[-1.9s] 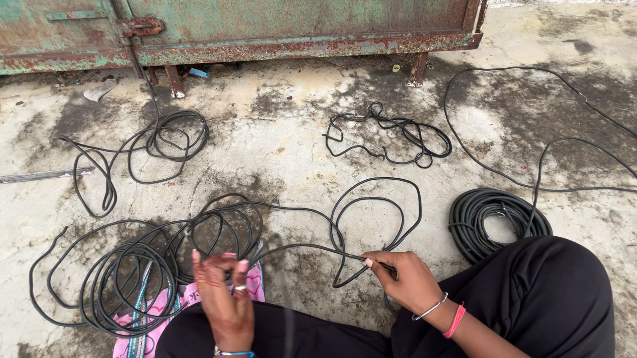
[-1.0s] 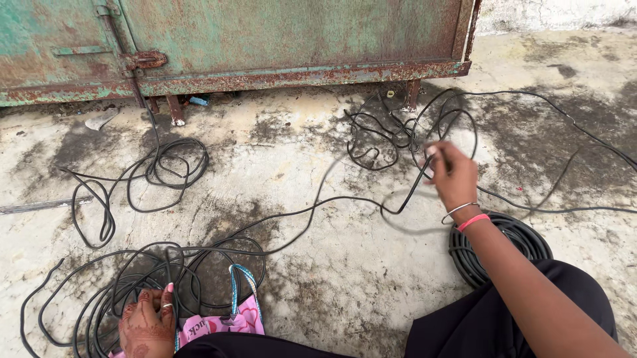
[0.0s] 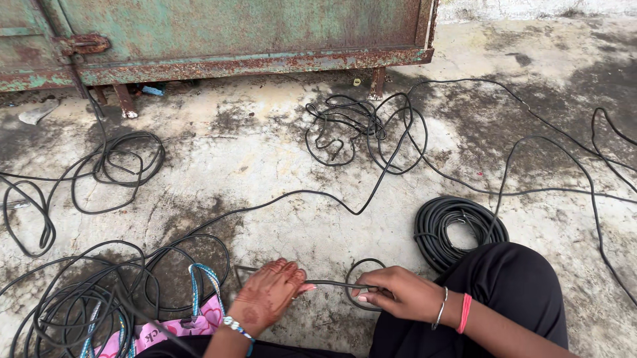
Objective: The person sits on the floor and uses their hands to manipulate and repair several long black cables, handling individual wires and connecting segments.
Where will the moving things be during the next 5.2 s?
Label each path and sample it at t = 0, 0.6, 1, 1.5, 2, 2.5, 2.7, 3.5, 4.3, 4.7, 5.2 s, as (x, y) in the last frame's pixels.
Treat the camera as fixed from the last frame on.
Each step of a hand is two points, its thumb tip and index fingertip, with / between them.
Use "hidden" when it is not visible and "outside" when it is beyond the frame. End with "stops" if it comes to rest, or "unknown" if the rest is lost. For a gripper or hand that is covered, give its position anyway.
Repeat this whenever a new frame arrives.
long thick black cable: (330, 283) (295, 284) (303, 274) (301, 265) (297, 250) (315, 258) (323, 254) (372, 259) (356, 268) (339, 271) (337, 268)
left hand: (306, 289)/(299, 274) (230, 302)/(226, 286) (208, 301)/(211, 284) (183, 305)/(197, 279) (194, 287)/(199, 267) (199, 287)/(200, 270) (234, 280)/(236, 256) (312, 281)/(337, 255) (337, 280)/(341, 258) (309, 280)/(305, 266) (294, 283)/(294, 267)
right hand: (364, 296)/(353, 284) (374, 287)/(350, 269) (380, 269)/(392, 254) (389, 228)/(412, 238) (387, 224)/(425, 227) (414, 241)/(430, 249) (412, 229)/(421, 227) (427, 271)/(408, 250) (368, 285)/(363, 265) (373, 281)/(368, 266) (383, 269)/(371, 259)

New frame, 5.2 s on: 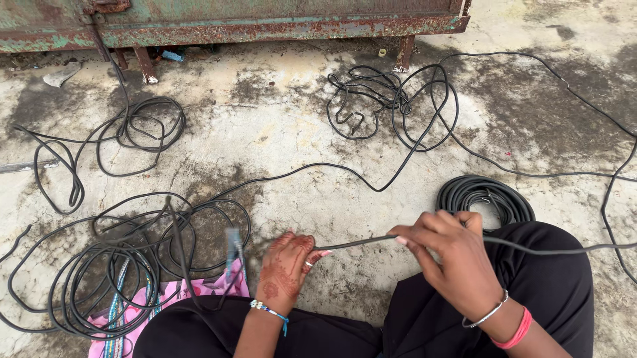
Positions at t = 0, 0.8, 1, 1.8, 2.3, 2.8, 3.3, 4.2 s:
long thick black cable: (353, 243) (370, 272) (359, 267) (342, 279) (347, 270) (348, 259) (340, 257) (352, 294)
left hand: (309, 254)/(309, 239) (344, 290)/(345, 296) (340, 285)/(339, 280) (338, 290)/(337, 289) (326, 289)/(333, 263) (333, 281)/(346, 259) (346, 269)/(351, 267) (330, 307)/(341, 294)
right hand: (403, 245)/(391, 235) (400, 263)/(392, 263) (378, 272)/(371, 265) (366, 289)/(346, 280) (366, 276)/(353, 271) (363, 266)/(349, 258) (353, 271)/(345, 250) (368, 298)/(366, 287)

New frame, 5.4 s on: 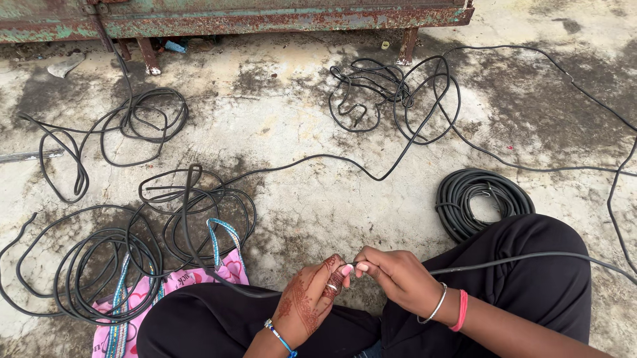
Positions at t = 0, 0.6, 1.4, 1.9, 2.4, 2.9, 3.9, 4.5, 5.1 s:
long thick black cable: (353, 265) (349, 296) (343, 283) (343, 282) (353, 285) (344, 278) (335, 278) (331, 276) (360, 288)
left hand: (335, 290)/(338, 256) (328, 320)/(331, 301) (323, 296)/(323, 277) (327, 285)/(327, 278) (337, 296)/(335, 303) (317, 300)/(321, 280) (296, 299)/(295, 279) (311, 289)/(309, 299) (352, 298)/(354, 298)
right hand: (360, 268)/(358, 269) (366, 300)/(374, 291) (355, 281)/(362, 277) (354, 281)/(349, 283) (367, 286)/(359, 291) (364, 280)/(353, 273) (382, 273)/(354, 263) (348, 281)/(347, 291) (357, 305)/(355, 295)

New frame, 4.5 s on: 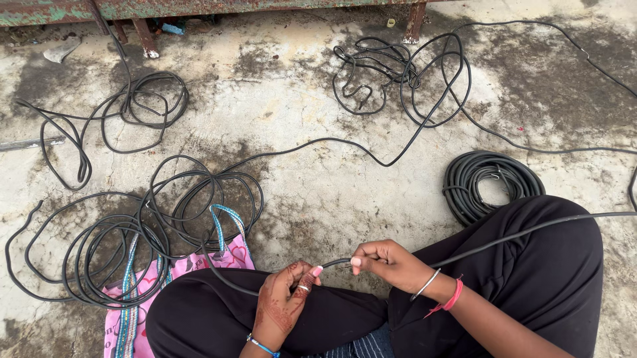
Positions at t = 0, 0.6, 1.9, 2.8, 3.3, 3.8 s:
long thick black cable: (336, 262) (366, 274) (368, 241) (376, 239) (358, 232) (358, 220)
left hand: (316, 275)/(314, 284) (357, 283)/(360, 284) (349, 256)/(357, 237) (349, 255)/(355, 239) (325, 253)/(331, 246) (343, 235)/(337, 239)
right hand: (353, 267)/(353, 277) (362, 290)/(361, 281) (387, 242)/(368, 226) (396, 246)/(384, 233) (385, 228)/(378, 221) (372, 229)/(365, 222)

